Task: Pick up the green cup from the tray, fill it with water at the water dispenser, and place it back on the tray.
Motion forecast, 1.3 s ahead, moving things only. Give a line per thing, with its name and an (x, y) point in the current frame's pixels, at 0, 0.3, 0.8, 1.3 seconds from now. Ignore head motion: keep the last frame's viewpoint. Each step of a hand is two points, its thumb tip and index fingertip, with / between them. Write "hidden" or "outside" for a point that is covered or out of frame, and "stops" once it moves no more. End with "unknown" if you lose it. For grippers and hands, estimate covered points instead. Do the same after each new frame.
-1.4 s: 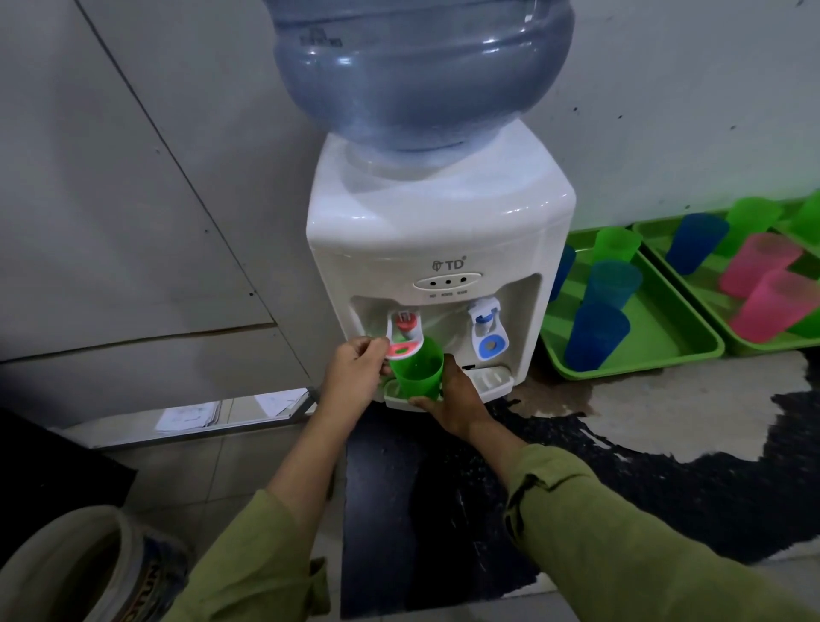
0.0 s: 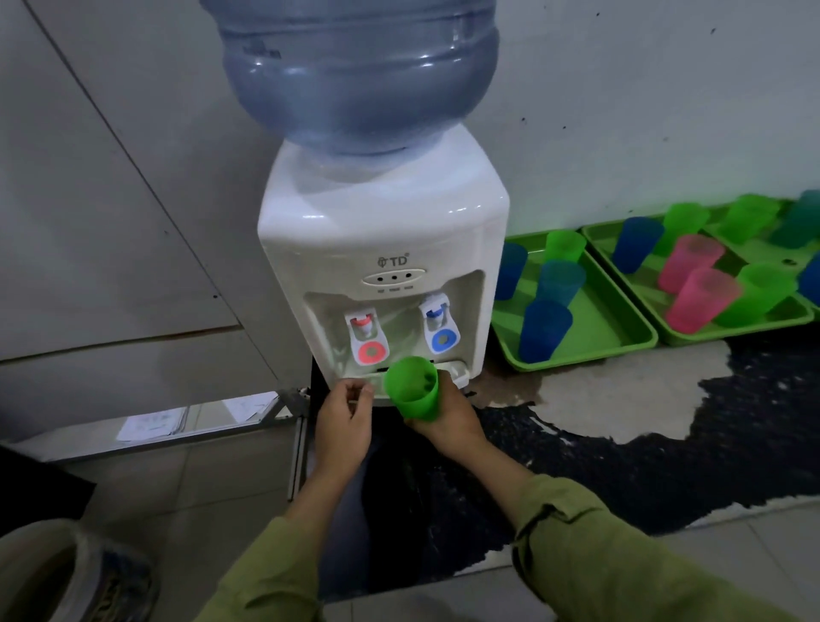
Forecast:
green plastic cup: (413, 389) (490, 395) (634, 337) (614, 308)
left hand: (367, 387)/(369, 389) (444, 400)/(444, 396) (552, 378)/(524, 348) (556, 386)/(529, 354)
right hand: (400, 417)/(421, 384) (478, 427)/(501, 386) (615, 366)/(639, 337) (609, 334)/(621, 306)

